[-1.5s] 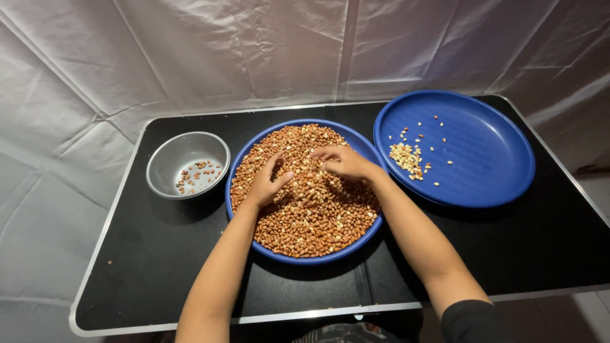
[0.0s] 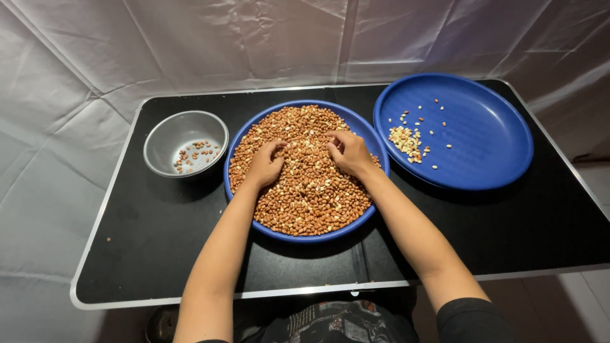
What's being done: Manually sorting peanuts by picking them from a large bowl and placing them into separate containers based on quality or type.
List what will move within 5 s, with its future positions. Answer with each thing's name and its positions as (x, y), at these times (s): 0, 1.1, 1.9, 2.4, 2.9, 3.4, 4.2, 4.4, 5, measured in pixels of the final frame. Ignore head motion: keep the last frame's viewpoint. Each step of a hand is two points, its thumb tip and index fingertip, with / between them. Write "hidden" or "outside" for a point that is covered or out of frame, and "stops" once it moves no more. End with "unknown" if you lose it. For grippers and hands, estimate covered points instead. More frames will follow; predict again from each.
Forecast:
small bunch of pale peanuts: hidden (341, 144) (320, 188) (314, 191) (313, 184) (360, 142) (350, 144) (349, 155) (306, 168)
right hand: (326, 145)/(325, 134) (343, 128)/(337, 133) (318, 195)/(311, 189) (310, 194)/(302, 189) (309, 186)/(304, 181) (360, 132)/(355, 123) (342, 144)/(341, 139) (342, 158)/(340, 154) (304, 171)/(292, 165)

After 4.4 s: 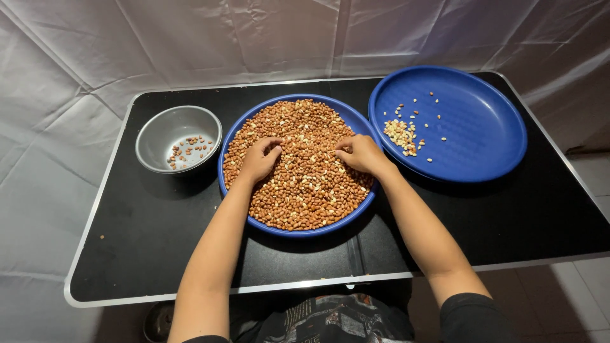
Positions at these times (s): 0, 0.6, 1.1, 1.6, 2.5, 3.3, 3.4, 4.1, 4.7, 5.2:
small bunch of pale peanuts: (344, 150) (300, 162) (297, 168) (316, 141) (409, 117) hidden hidden hidden hidden hidden
left hand: (280, 148)/(283, 140) (278, 145)/(282, 139) (276, 141)/(282, 138) (275, 142)/(282, 139) (277, 143)/(282, 138) (278, 143)/(282, 138) (278, 143)/(282, 138) (290, 154)/(284, 138) (281, 159)/(286, 137) (304, 164)/(288, 134)
right hand: (337, 152)/(335, 148) (298, 166)/(287, 159) (293, 172)/(294, 170) (306, 140)/(302, 134) (407, 106)/(415, 90) (403, 103)/(420, 76) (401, 103)/(422, 77) (318, 194)/(323, 139) (318, 156)/(304, 135) (319, 150)/(314, 120)

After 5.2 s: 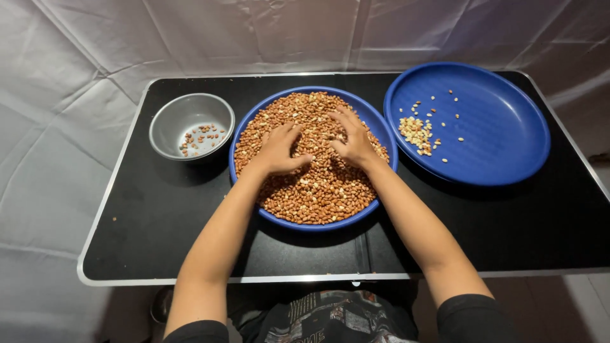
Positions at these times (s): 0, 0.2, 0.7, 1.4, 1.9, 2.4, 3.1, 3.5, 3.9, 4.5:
left hand: (316, 158)/(301, 127) (331, 158)/(300, 130) (344, 179)/(331, 142) (353, 196)/(348, 153) (330, 169)/(318, 136) (306, 156)/(309, 119) (313, 165)/(314, 158) (299, 149)/(297, 151) (297, 142)/(295, 146) (288, 132)/(289, 134)
right hand: (331, 144)/(328, 113) (331, 137)/(336, 105) (343, 127)/(348, 102) (345, 124)/(350, 103) (352, 125)/(354, 106) (335, 138)/(340, 117) (324, 163)/(322, 129) stops

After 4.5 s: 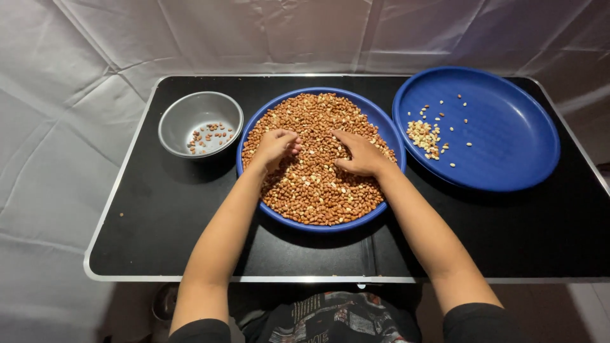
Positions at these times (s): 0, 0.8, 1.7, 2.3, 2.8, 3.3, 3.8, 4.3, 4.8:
small bunch of pale peanuts: (294, 145) (285, 146) (298, 160) (293, 150) (287, 149) (284, 164) (266, 143) (269, 141) (277, 148)
left hand: (297, 134)/(298, 136) (295, 148)/(290, 144) (305, 166)/(308, 160) (301, 144)/(302, 146) (290, 133)/(295, 133) (293, 174)/(292, 168) (276, 139)/(278, 137) (278, 138)/(277, 135) (285, 148)/(285, 145)

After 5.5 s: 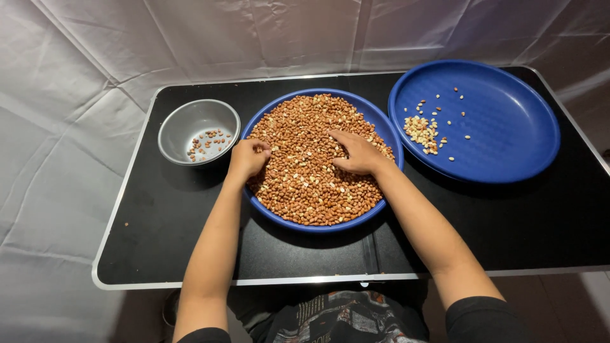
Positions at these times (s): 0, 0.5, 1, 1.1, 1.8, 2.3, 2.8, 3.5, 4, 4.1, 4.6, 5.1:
small bunch of pale peanuts: (261, 150) (271, 156) (257, 136) (239, 130) (260, 134) (297, 149) (366, 114) hidden hidden hidden hidden hidden
left hand: (270, 152)/(270, 147) (277, 160)/(278, 153) (257, 143)/(263, 130) (240, 133)/(244, 120) (238, 107)/(270, 119) (280, 121)/(302, 135) (298, 141)/(286, 130) (317, 175)/(286, 138) (320, 166)/(294, 126) (318, 167)/(298, 126) (303, 166)/(297, 140) (304, 169)/(299, 139)
right hand: (333, 163)/(327, 132) (334, 163)/(327, 133) (334, 163)/(328, 133) (334, 163)/(328, 133) (327, 140)/(324, 123) (302, 153)/(296, 144) (360, 111)/(359, 110) (370, 136)/(376, 114) (297, 176)/(307, 136) (296, 181)/(303, 150) (335, 166)/(334, 138) (325, 147)/(314, 143)

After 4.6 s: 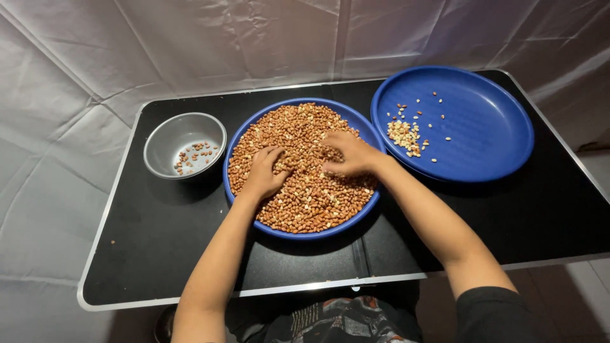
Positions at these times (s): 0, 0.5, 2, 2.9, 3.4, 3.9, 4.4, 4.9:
small bunch of pale peanuts: hidden hidden hidden hidden (336, 139) (321, 163) (336, 146) (327, 150)
left hand: (291, 174)/(284, 149) (292, 177)/(285, 147) (291, 165)/(275, 133) (280, 154)/(276, 134) (270, 159)/(282, 145) (265, 154)/(256, 132) (273, 155)/(267, 140) (274, 156)/(270, 143)
right hand: (322, 172)/(319, 145) (310, 154)/(299, 150) (319, 169)/(308, 140) (321, 143)/(320, 137) (334, 136)/(327, 134) (318, 165)/(310, 160) (332, 134)/(324, 135) (329, 139)/(319, 138)

